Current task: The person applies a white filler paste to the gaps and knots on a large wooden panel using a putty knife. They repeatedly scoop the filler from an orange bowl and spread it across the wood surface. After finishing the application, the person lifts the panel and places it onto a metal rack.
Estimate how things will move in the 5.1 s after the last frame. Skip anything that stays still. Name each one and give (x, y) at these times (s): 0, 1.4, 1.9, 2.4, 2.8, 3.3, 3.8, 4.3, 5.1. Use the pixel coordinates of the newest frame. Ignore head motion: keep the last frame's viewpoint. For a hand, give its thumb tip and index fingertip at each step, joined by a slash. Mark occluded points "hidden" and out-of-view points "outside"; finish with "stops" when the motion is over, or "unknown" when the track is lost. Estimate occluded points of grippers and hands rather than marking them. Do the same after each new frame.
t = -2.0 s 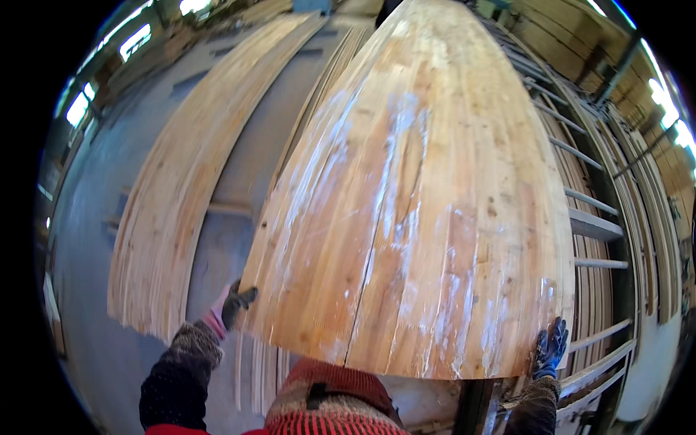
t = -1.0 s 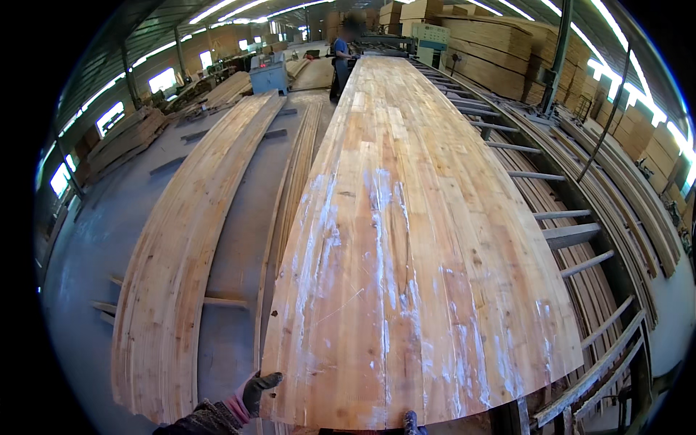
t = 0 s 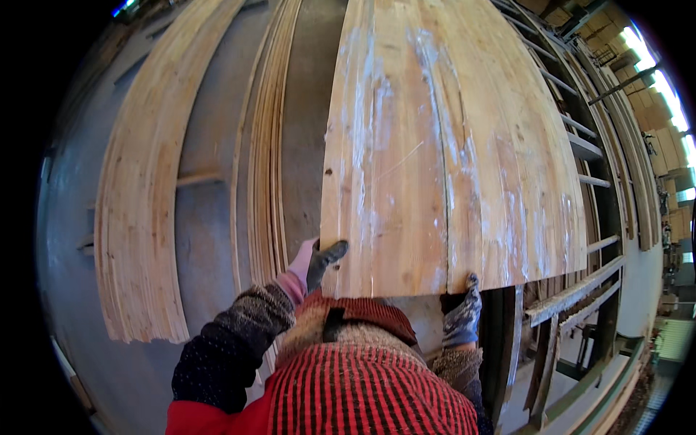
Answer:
large wooden panel with white filler streaks: (446, 114) (429, 119) (452, 87) (461, 80) (465, 79) (466, 68) (458, 68) (455, 54) (464, 112)
left hand: (345, 245)/(346, 242) (342, 234)/(351, 234) (350, 237)/(351, 235) (336, 237)/(340, 233) (333, 234)/(337, 232) (339, 238)/(340, 235) (337, 236)/(340, 234) (339, 240)/(342, 237) (321, 211)/(347, 209)
right hand: (473, 277)/(462, 272) (477, 272)/(469, 263) (478, 276)/(471, 265) (465, 274)/(457, 265) (461, 272)/(452, 264) (446, 279)/(453, 263) (447, 276)/(453, 261) (459, 282)/(448, 268) (342, 303)/(344, 288)

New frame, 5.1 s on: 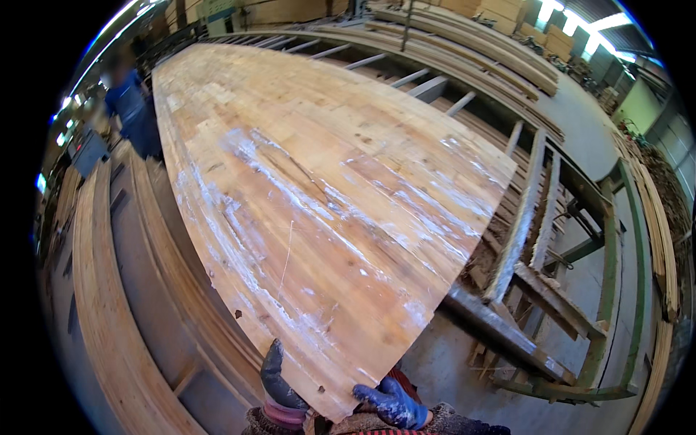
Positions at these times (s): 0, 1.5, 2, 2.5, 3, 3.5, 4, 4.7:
large wooden panel with white filler streaks: (304, 179) (268, 141) (272, 139) (271, 136) (225, 137) (214, 142) (173, 156) (162, 119)
left hand: (277, 347)/(294, 327) (192, 235)/(203, 231) (225, 236)/(229, 213) (235, 250)/(255, 235) (231, 273)/(235, 245) (198, 380)/(196, 377) (166, 347)/(168, 348) (152, 288)/(153, 285)
right hand: (356, 389)/(351, 376) (290, 298)/(315, 270) (291, 299)/(317, 272) (289, 304)/(318, 278) (313, 318)/(329, 289) (323, 330)/(330, 298) (194, 300)/(198, 277) (176, 202)/(180, 180)

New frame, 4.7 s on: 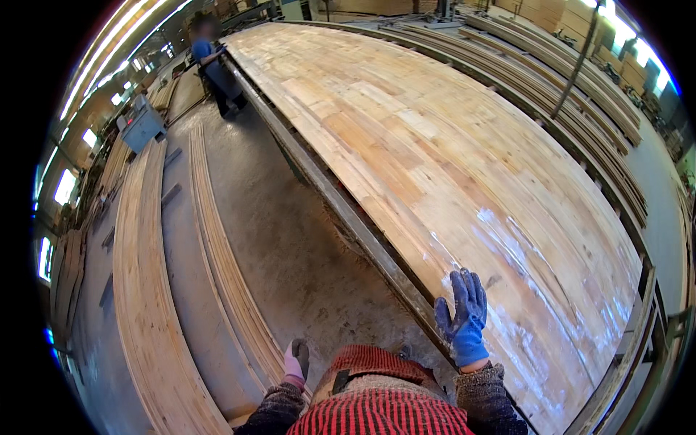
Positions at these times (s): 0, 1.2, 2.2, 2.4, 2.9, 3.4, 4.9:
large wooden panel with white filler streaks: (435, 169) (441, 113) (334, 67) (375, 44) stops
left hand: (306, 347)/(306, 342) (366, 204)/(383, 212) (238, 234)/(239, 231) (236, 298)/(236, 300) (200, 276)/(202, 276) (185, 250)/(187, 250) (167, 148)/(168, 147)
right hand: (444, 303)/(458, 278) (408, 248)/(410, 226) (353, 195)/(364, 173) (278, 182)/(282, 165) (218, 181)/(219, 175) (190, 152)/(190, 150) (203, 105)/(204, 106)

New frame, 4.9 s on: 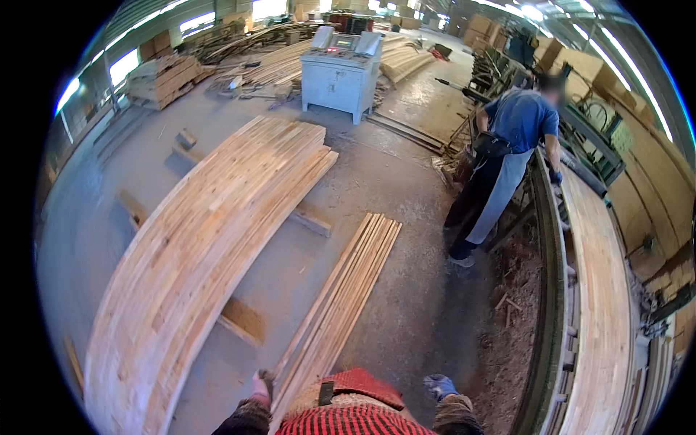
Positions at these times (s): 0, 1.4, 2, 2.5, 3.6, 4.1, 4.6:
left hand: (265, 370)/(270, 371) (342, 95)/(344, 98) (346, 95)/(348, 98) (381, 81)/(381, 82) (400, 73)/(400, 73) (407, 63)/(408, 65) (415, 60)/(416, 62)
right hand: (427, 378)/(426, 380) (407, 151)/(408, 157) (404, 96)/(404, 100) (417, 101)/(417, 104) (439, 79)/(439, 80) (436, 70)/(436, 72) (441, 69)/(441, 70)

